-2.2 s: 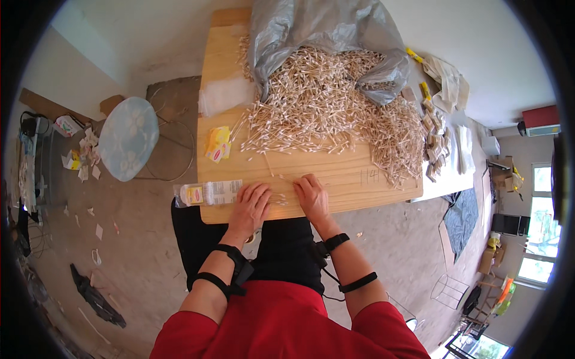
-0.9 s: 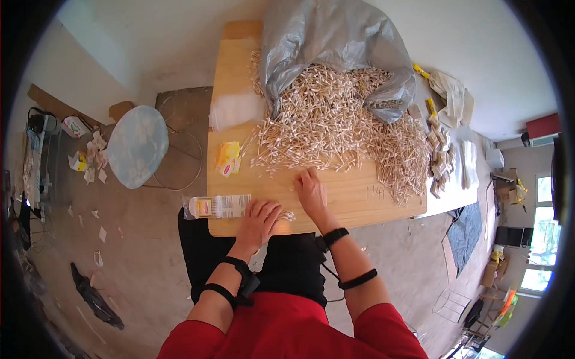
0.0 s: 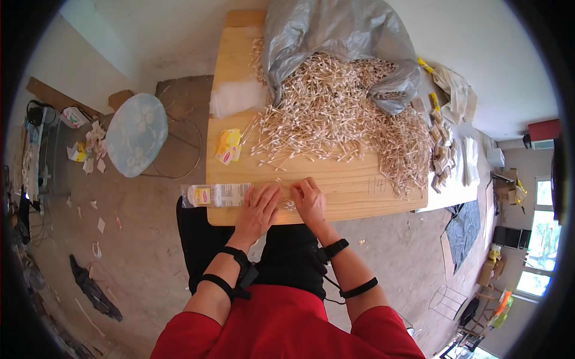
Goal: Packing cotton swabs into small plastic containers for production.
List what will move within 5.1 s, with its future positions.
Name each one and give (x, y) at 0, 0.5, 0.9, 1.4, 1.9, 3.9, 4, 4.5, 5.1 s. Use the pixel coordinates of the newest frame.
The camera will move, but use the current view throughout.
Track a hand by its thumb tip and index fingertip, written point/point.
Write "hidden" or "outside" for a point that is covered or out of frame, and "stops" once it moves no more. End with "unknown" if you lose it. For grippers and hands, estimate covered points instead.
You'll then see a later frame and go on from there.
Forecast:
left hand: (275, 211)/(279, 191) (275, 210)/(278, 191) (274, 212)/(278, 193) (274, 211)/(278, 192) (273, 210)/(277, 190) (275, 210)/(274, 184) (277, 209)/(271, 180) (274, 188)/(264, 168) (282, 199)/(269, 169)
right hand: (293, 189)/(295, 188) (283, 171)/(285, 170) (292, 170)/(293, 168) (296, 183)/(296, 179) (304, 180)/(308, 183) (310, 182)/(306, 172) (306, 197)/(304, 183) (295, 190)/(295, 177) (305, 196)/(302, 186)

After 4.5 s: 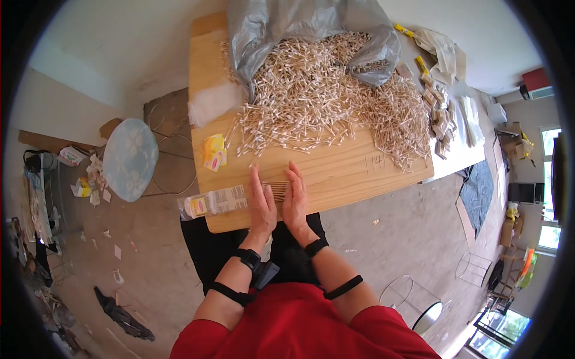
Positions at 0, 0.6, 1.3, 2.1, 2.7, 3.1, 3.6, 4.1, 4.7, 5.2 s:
bunch of wooden cotton swabs: (277, 191) (273, 191) (272, 191) (269, 190) (245, 195) (240, 197) (239, 194) (240, 194) (235, 197) (230, 196)
left hand: (267, 185)/(253, 167) (278, 195)/(258, 168) (268, 188)/(251, 168) (265, 186)/(252, 167) (236, 191)/(230, 176) (219, 216)/(208, 195) (254, 228)/(238, 199) (245, 216)/(240, 188) (248, 230)/(227, 197) (229, 223)/(206, 193)
right hand: (290, 183)/(287, 170) (301, 188)/(297, 178) (287, 188)/(284, 174) (283, 184)/(280, 171) (255, 190)/(248, 179) (253, 213)/(244, 193) (250, 204)/(247, 181) (248, 204)/(247, 181) (252, 205)/(246, 183) (253, 204)/(247, 183)

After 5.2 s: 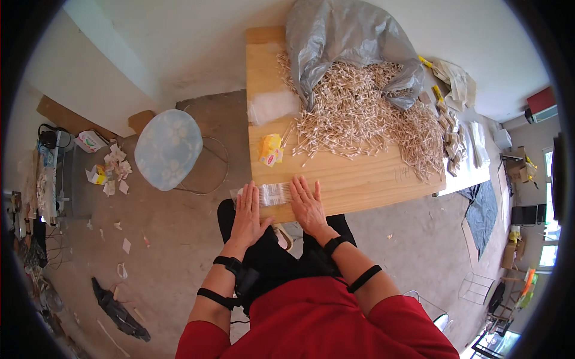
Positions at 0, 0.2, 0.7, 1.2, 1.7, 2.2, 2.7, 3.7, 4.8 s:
bunch of wooden cotton swabs: (277, 193) (275, 193) (270, 194) (277, 192) (271, 195) (256, 199) (256, 198) (251, 198) (249, 198)
left hand: (271, 219)/(255, 187) (270, 218)/(255, 187) (271, 220)/(255, 188) (262, 209)/(239, 185) (235, 192)/(241, 200) (237, 192)/(240, 200) (236, 203)/(237, 199) (244, 199)/(245, 194) (250, 197)/(252, 196)

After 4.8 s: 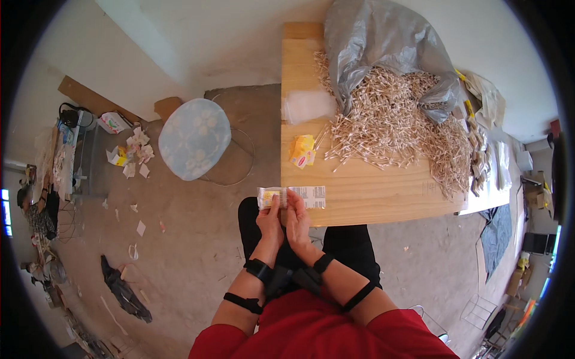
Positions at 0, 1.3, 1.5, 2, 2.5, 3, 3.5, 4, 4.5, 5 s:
left hand: (276, 197)/(277, 195) (272, 195)/(274, 191) (273, 195)/(274, 191) (265, 192)/(271, 189) (268, 192)/(274, 189) (268, 192)/(272, 187) (268, 193)/(273, 189) (268, 191)/(272, 189) (258, 192)/(264, 189) (258, 191)/(263, 188)
right hand: (289, 204)/(289, 191) (301, 197)/(295, 193) (296, 198)/(290, 194) (290, 206)/(290, 192) (289, 201)/(289, 188) (294, 194)/(288, 191) (293, 194)/(289, 187) (292, 190)/(288, 186) (297, 204)/(295, 195) (292, 198)/(290, 190)

